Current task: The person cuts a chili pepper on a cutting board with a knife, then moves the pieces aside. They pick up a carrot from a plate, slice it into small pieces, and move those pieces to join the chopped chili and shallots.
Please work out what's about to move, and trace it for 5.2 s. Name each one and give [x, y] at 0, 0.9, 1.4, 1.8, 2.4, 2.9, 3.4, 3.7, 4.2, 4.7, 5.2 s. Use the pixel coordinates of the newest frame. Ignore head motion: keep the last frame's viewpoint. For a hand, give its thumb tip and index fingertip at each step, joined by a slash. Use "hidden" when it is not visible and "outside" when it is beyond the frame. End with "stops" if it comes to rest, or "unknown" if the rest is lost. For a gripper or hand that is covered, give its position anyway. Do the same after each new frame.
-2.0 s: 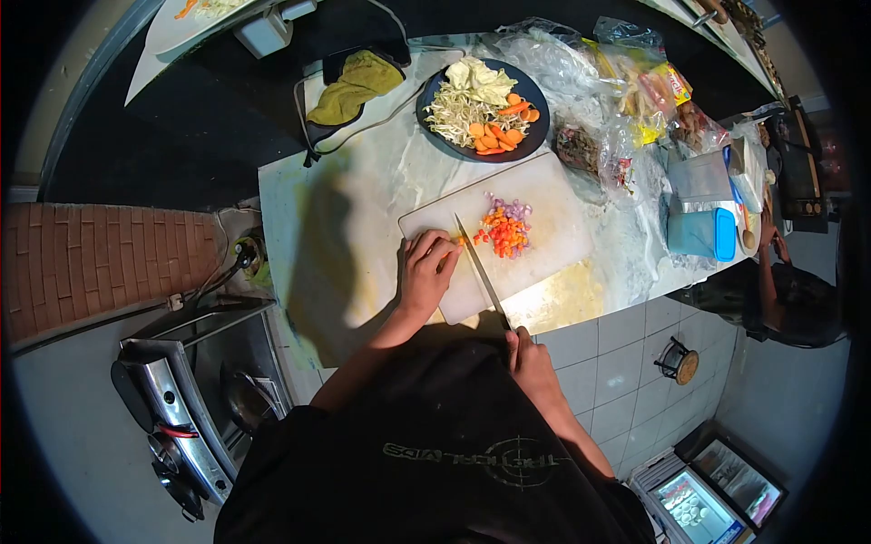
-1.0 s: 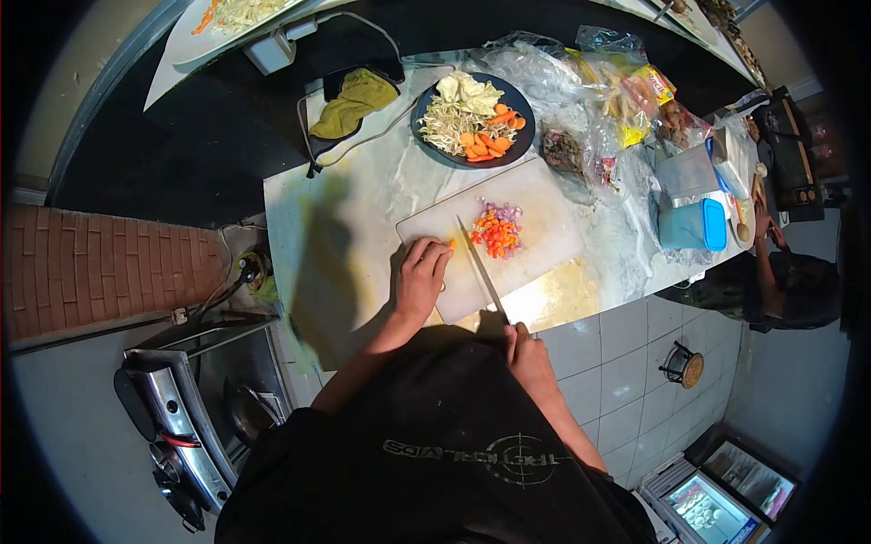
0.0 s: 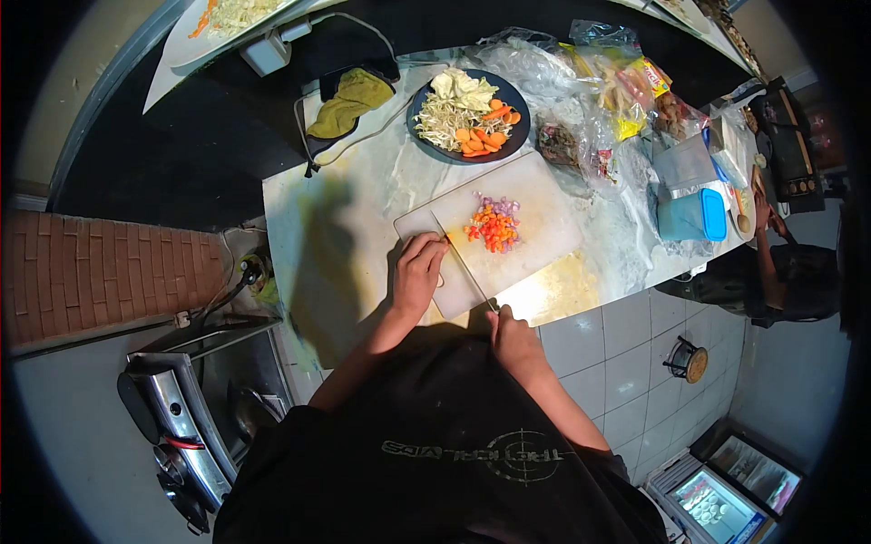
kitchen knife with black handle: [471, 275] [478, 283] [473, 277] [490, 274] [484, 280] [479, 278] [478, 280] [475, 277] stops
right hand: [489, 312]/[503, 320] [501, 321]/[506, 333] [492, 315]/[503, 325] [510, 320]/[520, 328] [505, 317]/[510, 332] [498, 319]/[513, 324] [498, 320]/[507, 331] [495, 317]/[504, 328] [496, 314]/[508, 317] [502, 313]/[509, 324] [494, 312]/[504, 322]

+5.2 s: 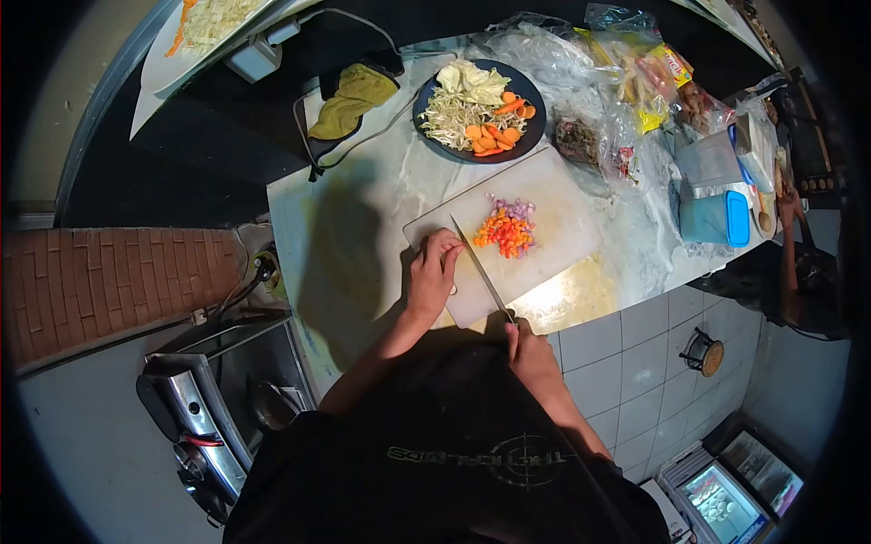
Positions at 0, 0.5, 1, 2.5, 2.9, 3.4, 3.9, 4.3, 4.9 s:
kitchen knife with black handle: [487, 280] [480, 277] [498, 280] [492, 285] [531, 285] [536, 297] [567, 267] [572, 289] [586, 234]
left hand: [458, 243]/[451, 232] [457, 248]/[453, 241] [464, 245]/[458, 237] [427, 241]/[420, 231] [506, 258]/[469, 213] [506, 209]/[483, 172] [438, 224]/[426, 206] [424, 226]/[410, 204] [439, 245]/[417, 219]
right hand: [508, 321]/[518, 329] [499, 316]/[513, 319] [516, 324]/[526, 329] [518, 321]/[524, 331] [554, 311]/[547, 343] [563, 325]/[556, 358] [574, 311]/[584, 311] [585, 338]/[594, 337] [606, 274]/[617, 269]

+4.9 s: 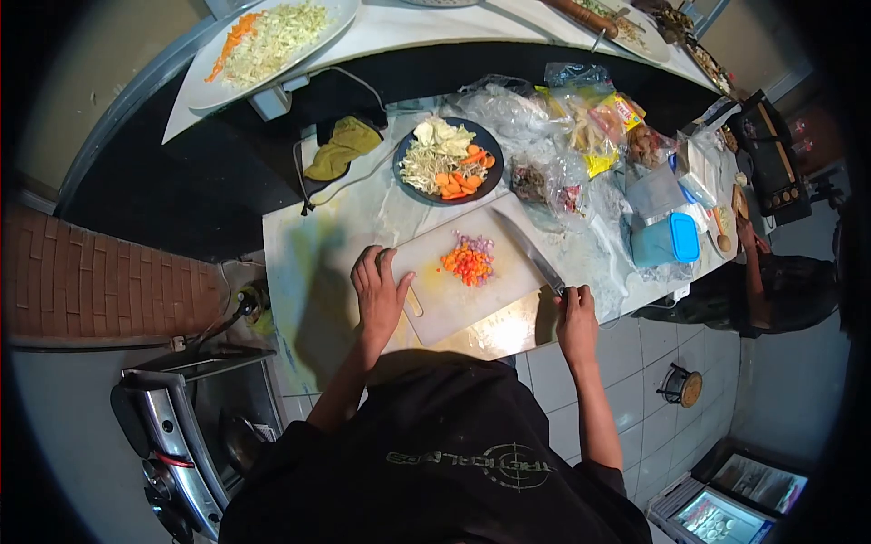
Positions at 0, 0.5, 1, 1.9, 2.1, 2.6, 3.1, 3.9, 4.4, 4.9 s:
kitchen knife with black handle: [539, 262] [519, 249] [530, 260] [541, 247] [544, 245] [544, 245] [500, 292] [484, 306] [481, 314] [484, 314]
long red-orange chili pepper: hidden hidden hidden hidden hidden [474, 140] [411, 258] [430, 280] stops
left hand: [409, 272]/[392, 248] [409, 272]/[402, 273] [425, 267]/[416, 259] [481, 153]/[480, 146] [480, 154]/[481, 149] [480, 139]/[482, 131] [414, 258]/[407, 251] [435, 275]/[429, 264] [436, 279]/[427, 269] [437, 282]/[430, 274]
right hand: [559, 296]/[569, 292] [547, 278]/[556, 266] [569, 286]/[574, 280] [565, 286]/[566, 286] [564, 289]/[565, 290] [564, 286]/[562, 290] [536, 324]/[538, 329] [519, 340]/[526, 347] [518, 347]/[528, 349] [519, 349]/[531, 352]

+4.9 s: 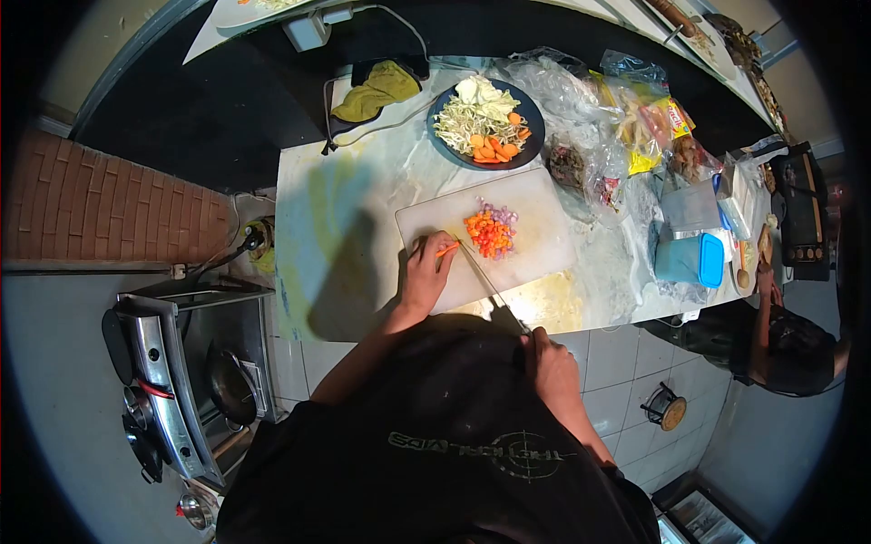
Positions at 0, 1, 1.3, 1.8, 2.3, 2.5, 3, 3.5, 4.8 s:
kitchen knife with black handle: [495, 291] [488, 278] [490, 278] [508, 250] [540, 234] [540, 226] [546, 224] [649, 176] [471, 293]
long red-orange chili pepper: [445, 250] [439, 246] [433, 239] [452, 243] hidden hidden hidden [446, 249] [376, 225]
left hand: [452, 247]/[447, 237] [447, 242]/[442, 233] [438, 232]/[433, 228] [458, 248]/[458, 235] [483, 264]/[482, 255] [496, 280]/[496, 270] [510, 278]/[505, 269] [444, 249]/[435, 229] [377, 228]/[374, 225]
right hand: [525, 335]/[535, 341] [515, 317]/[524, 323] [520, 315]/[523, 322] [521, 295]/[525, 313] [518, 285]/[520, 281] [518, 281]/[518, 274] [527, 281]/[525, 279] [624, 214]/[622, 216] [506, 320]/[512, 323]

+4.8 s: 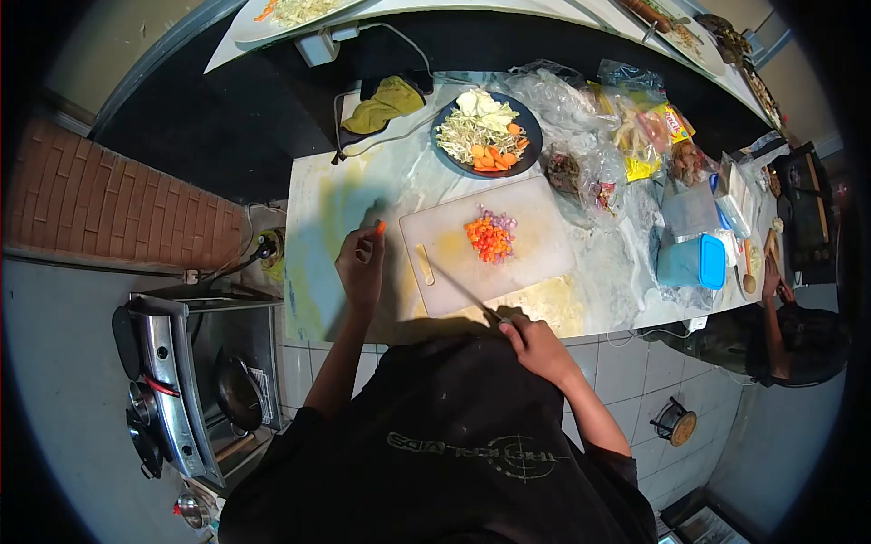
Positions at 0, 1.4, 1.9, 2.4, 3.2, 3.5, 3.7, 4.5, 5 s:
kitchen knife with black handle: [470, 295] [489, 282] [487, 285] [484, 280] [484, 286] [482, 280] [475, 274] [485, 286] [481, 282]
long red-orange chili pepper: [380, 228] [449, 248] stops
left hand: [381, 232]/[377, 228] [450, 246]/[448, 240] stops

